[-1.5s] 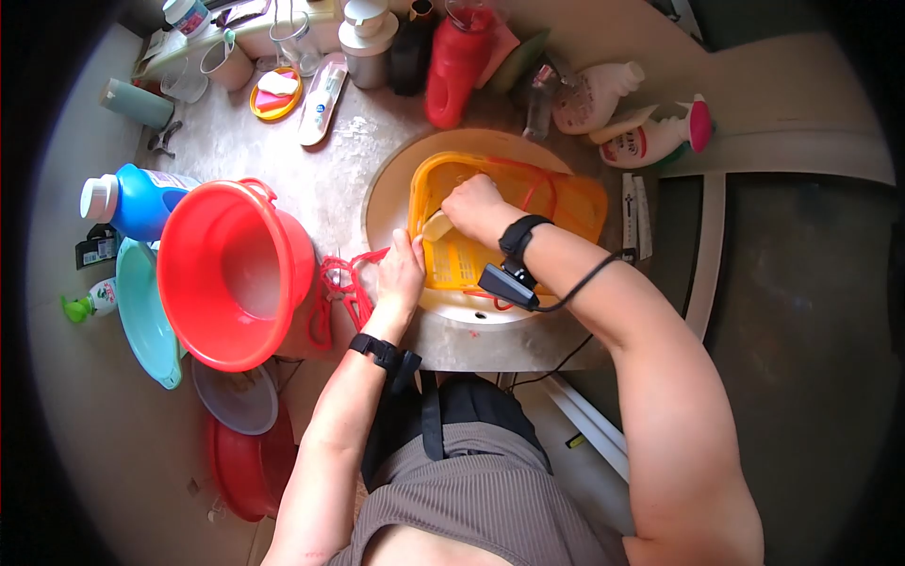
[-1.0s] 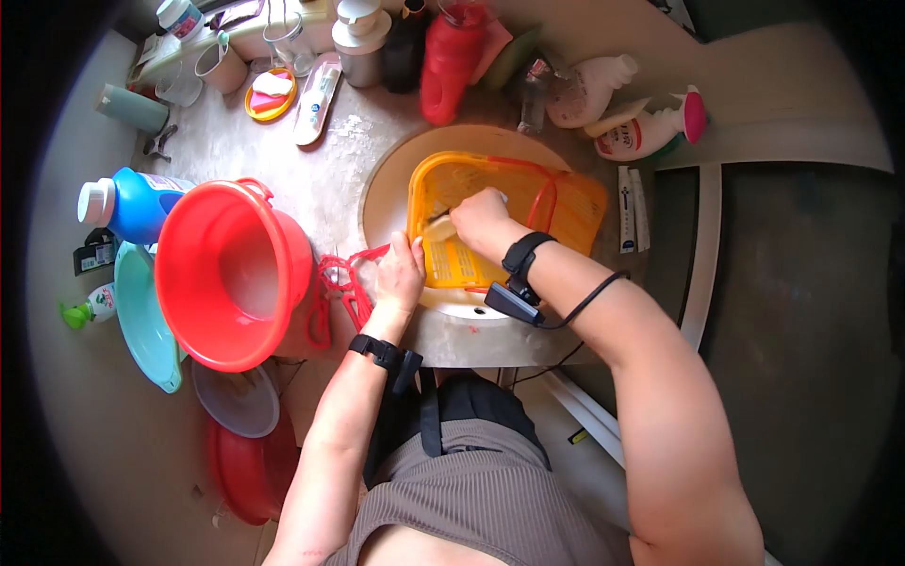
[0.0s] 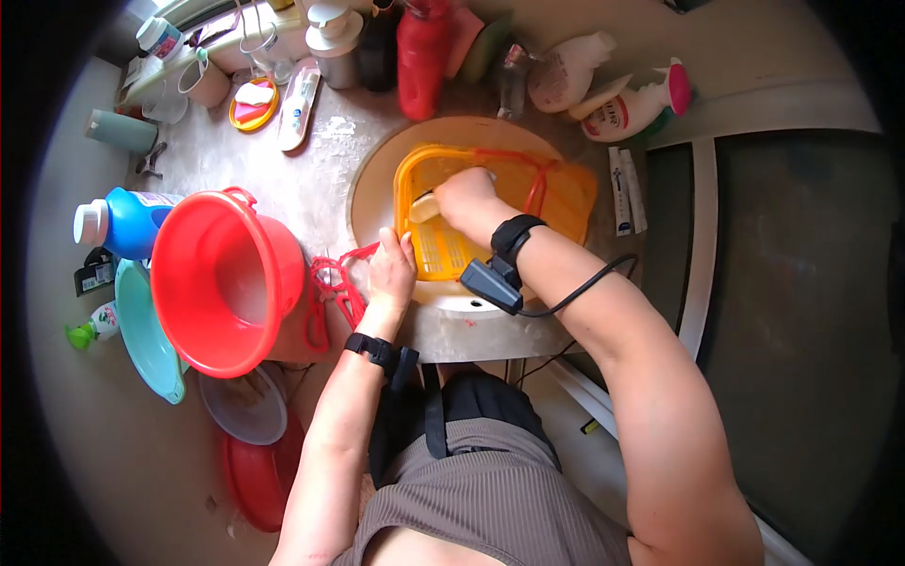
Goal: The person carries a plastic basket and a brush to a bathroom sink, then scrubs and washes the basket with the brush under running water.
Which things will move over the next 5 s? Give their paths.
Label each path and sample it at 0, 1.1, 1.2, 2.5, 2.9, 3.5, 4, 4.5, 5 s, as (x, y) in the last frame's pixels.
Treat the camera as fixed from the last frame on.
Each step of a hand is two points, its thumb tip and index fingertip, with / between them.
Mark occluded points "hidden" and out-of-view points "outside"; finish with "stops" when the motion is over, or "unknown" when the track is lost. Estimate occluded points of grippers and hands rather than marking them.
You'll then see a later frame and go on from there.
white scrub brush: (440, 200) (459, 211) (450, 210) (448, 205) (449, 204) (473, 213) (481, 227) (547, 237) (547, 237)
left hand: (408, 234)/(394, 236) (409, 234)/(395, 237) (408, 236)/(393, 239) (407, 237)/(395, 239) (410, 241)/(399, 241) (399, 227)/(392, 228) (403, 193)/(423, 198) stops
right hand: (455, 206)/(456, 202) (471, 217)/(470, 211) (466, 215)/(465, 214) (455, 206)/(453, 204) (453, 203)/(454, 200) (476, 219)/(474, 207) (490, 239)/(489, 223) (459, 232)/(447, 216) (446, 253)/(440, 241)

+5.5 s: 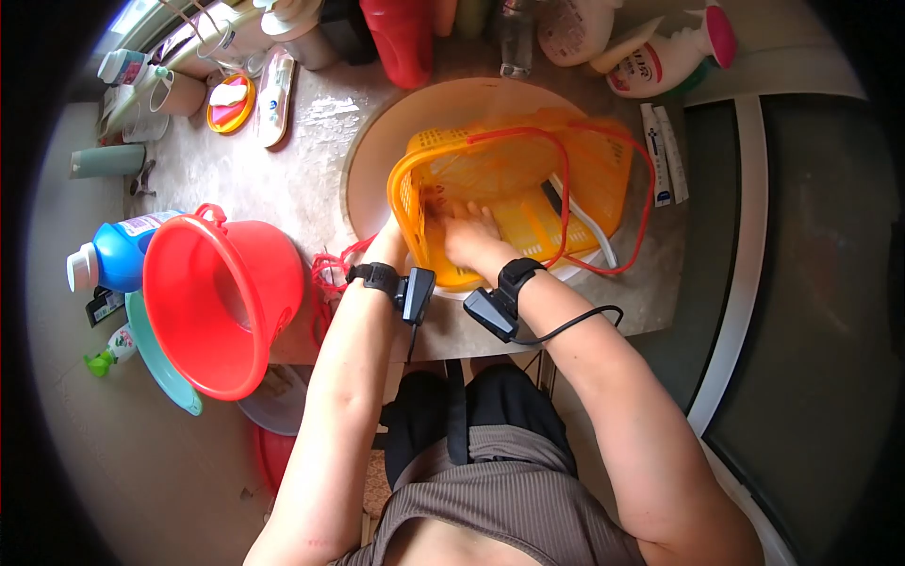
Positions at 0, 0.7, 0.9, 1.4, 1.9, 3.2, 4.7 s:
left hand: (409, 172)/(436, 181) (406, 162)/(436, 174) (405, 163)/(436, 177) (405, 161)/(437, 176) (402, 163)/(435, 180) (392, 183)/(440, 206) (399, 185)/(432, 202)
right hand: (455, 237)/(445, 212) (448, 241)/(446, 224) (445, 240)/(444, 221) (443, 230)/(438, 213) (438, 231)/(435, 207) (437, 250)/(433, 246) (436, 238)/(430, 217)

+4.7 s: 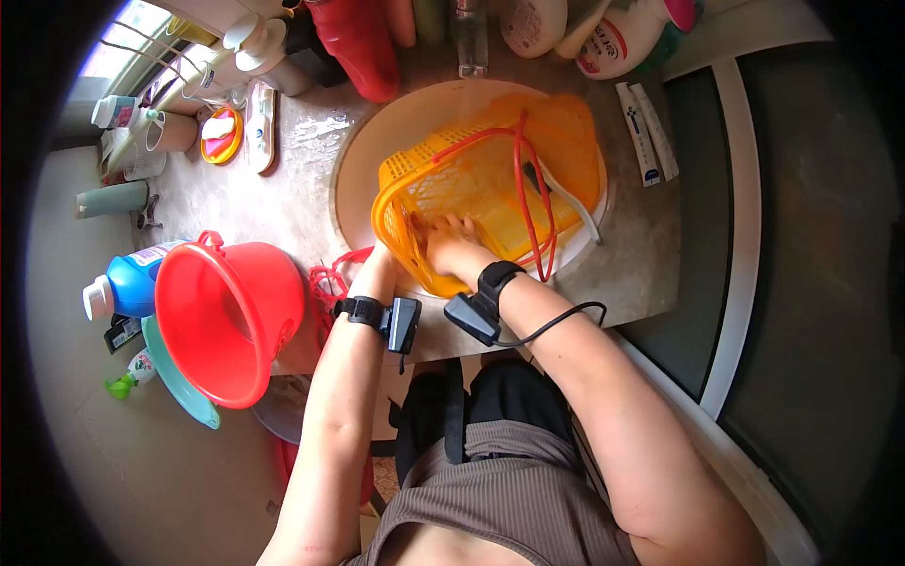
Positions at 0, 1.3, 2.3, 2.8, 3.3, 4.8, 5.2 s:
yellow plastic basket with red handles: (486, 192) (489, 193) (475, 171) (484, 199) (474, 167) (456, 223) (451, 228)
white scrub brush: (560, 194) (560, 194) (560, 194) (560, 194) (544, 187) (601, 232) (543, 201)
left hand: (387, 195)/(420, 208) (383, 193)/(420, 202) (387, 247)/(345, 207) (403, 226)/(394, 202) (395, 179)/(399, 183) (360, 280)/(352, 249) (356, 301)/(342, 251)
right hand: (427, 242)/(419, 222) (431, 238)/(422, 223) (490, 237)/(500, 200) (559, 309)/(545, 284) (536, 210)/(549, 182) (607, 252)/(602, 227) (536, 195)/(530, 190)

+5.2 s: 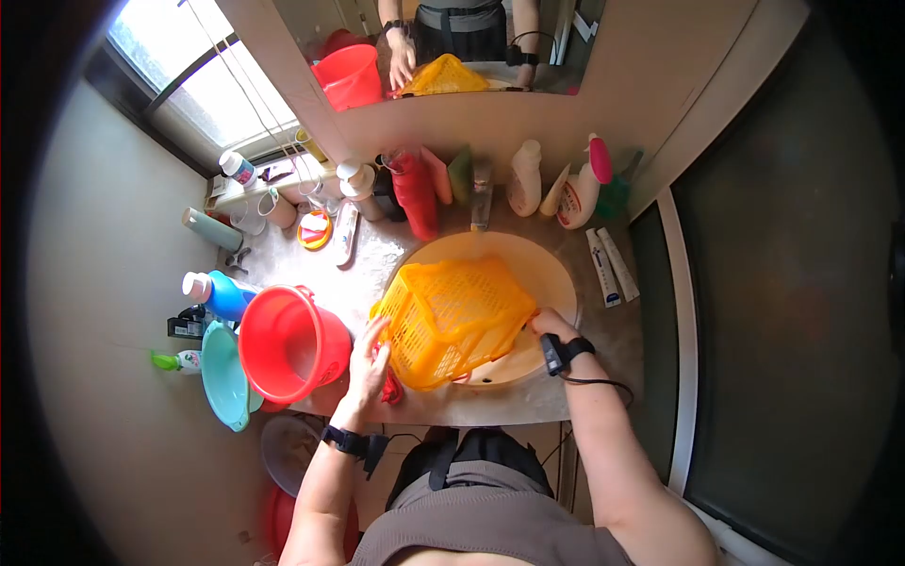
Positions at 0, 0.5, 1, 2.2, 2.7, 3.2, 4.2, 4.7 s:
yellow plastic basket with red handles: (452, 318) (462, 309) (467, 307) (469, 309) (472, 311) (450, 322) (477, 341) (467, 315)
white scrub brush: (534, 324) (453, 289) (509, 256) (551, 325) (532, 344) (527, 327) (575, 310) (562, 285)
left hand: (389, 350)/(388, 317) (437, 319)/(396, 281) (444, 316)/(403, 280) (401, 306)/(393, 303) (428, 324)/(417, 305) (438, 351)/(433, 324) (515, 302)/(531, 298) (512, 349)/(509, 321)
right hand: (527, 317)/(525, 315) (468, 308)/(458, 288) (508, 258)/(505, 255) (554, 328)/(558, 315) (524, 335)/(530, 320) (528, 329)/(523, 321) (532, 371)/(575, 305) (535, 318)/(551, 282)

